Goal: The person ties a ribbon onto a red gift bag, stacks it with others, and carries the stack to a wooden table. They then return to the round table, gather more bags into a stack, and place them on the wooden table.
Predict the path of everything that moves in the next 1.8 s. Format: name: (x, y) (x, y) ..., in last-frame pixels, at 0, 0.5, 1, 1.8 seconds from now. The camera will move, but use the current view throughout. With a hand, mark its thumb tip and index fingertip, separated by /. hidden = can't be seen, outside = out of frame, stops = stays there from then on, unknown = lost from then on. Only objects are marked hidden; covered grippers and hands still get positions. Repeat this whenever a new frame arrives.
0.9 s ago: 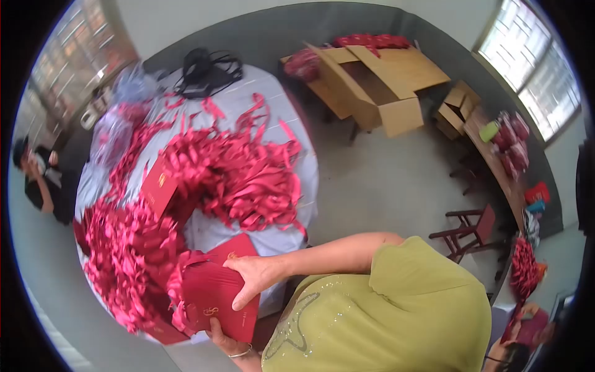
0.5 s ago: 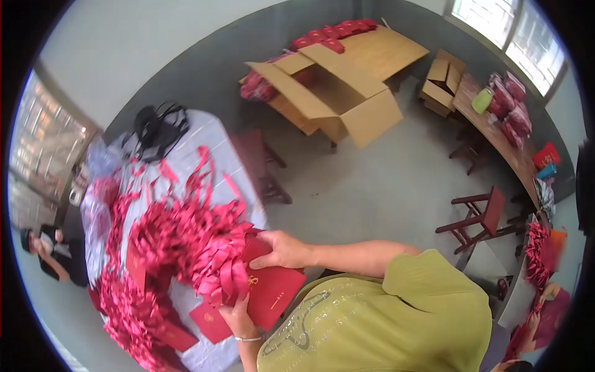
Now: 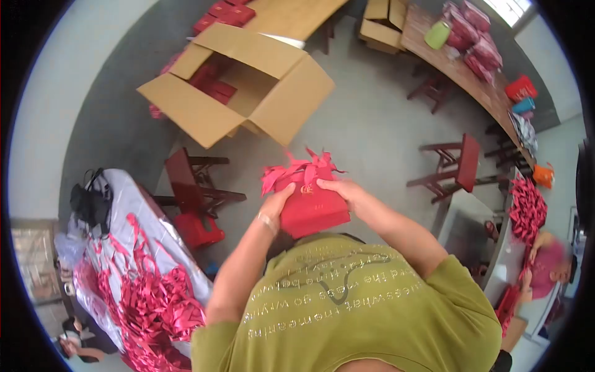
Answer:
stack of red gift bags with ribbons: (311, 200) (366, 112) (383, 47) (353, 8)
left hand: (294, 188)/(300, 192) (356, 97)/(355, 104) (375, 38)/(375, 43) (343, 2)/(342, 9)
right hand: (319, 187)/(315, 186) (375, 99)/(372, 109) (389, 39)/(386, 48) (355, 2)/(356, 8)

